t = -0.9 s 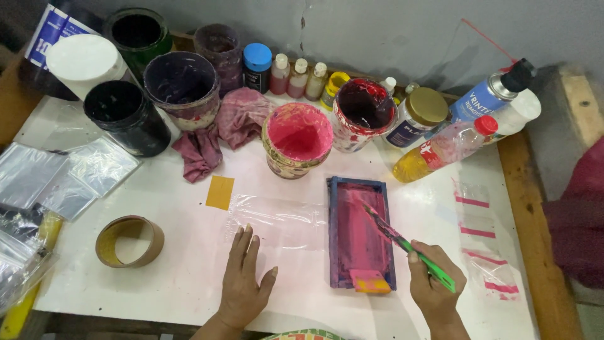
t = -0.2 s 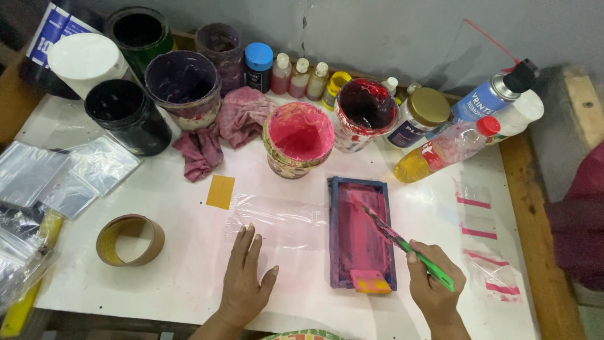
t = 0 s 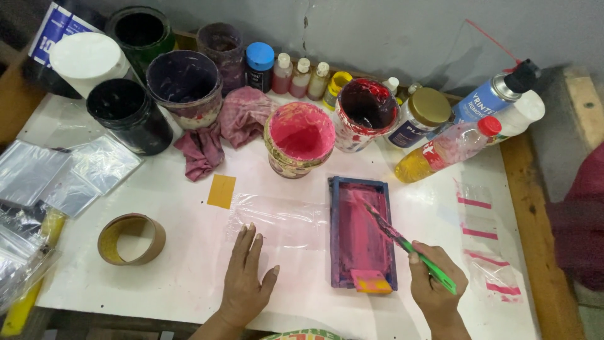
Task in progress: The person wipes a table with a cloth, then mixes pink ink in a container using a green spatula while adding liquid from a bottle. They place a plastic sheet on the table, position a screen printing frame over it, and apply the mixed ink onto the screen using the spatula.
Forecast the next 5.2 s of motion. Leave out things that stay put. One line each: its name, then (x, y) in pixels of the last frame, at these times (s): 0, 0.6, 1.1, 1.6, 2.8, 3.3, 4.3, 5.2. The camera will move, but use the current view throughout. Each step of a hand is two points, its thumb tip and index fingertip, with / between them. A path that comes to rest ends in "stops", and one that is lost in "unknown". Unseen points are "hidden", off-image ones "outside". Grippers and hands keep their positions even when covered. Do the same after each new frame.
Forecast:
green-handled spatula: (412, 250) (410, 249) (414, 249) (413, 248) (335, 137) (344, 141) stops
small orange squeegee: (371, 281) (371, 281) (371, 281) (371, 281) (371, 281) (368, 283) (364, 267) (361, 269)
left hand: (275, 265)/(261, 237) (275, 266)/(261, 238) (275, 265)/(262, 237) (275, 266)/(261, 238) (276, 264)/(262, 236) (298, 272)/(290, 242) (347, 289)/(341, 232) (352, 291)/(341, 232)
right hand: (414, 254)/(415, 244) (414, 253)/(413, 244) (417, 253)/(416, 243) (416, 252)/(415, 244) (345, 135)/(344, 138) (369, 297)/(370, 277) (368, 271)/(370, 271) (368, 271)/(369, 271)

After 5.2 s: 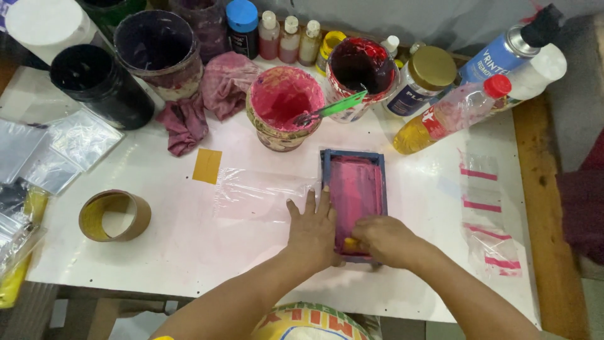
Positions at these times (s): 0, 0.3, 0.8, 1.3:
small orange squeegee: (352, 244) (358, 226) (356, 171) (349, 179)
right hand: (360, 245)/(361, 246) (367, 225)/(362, 225) (363, 176)/(364, 174) (351, 193)/(353, 187)

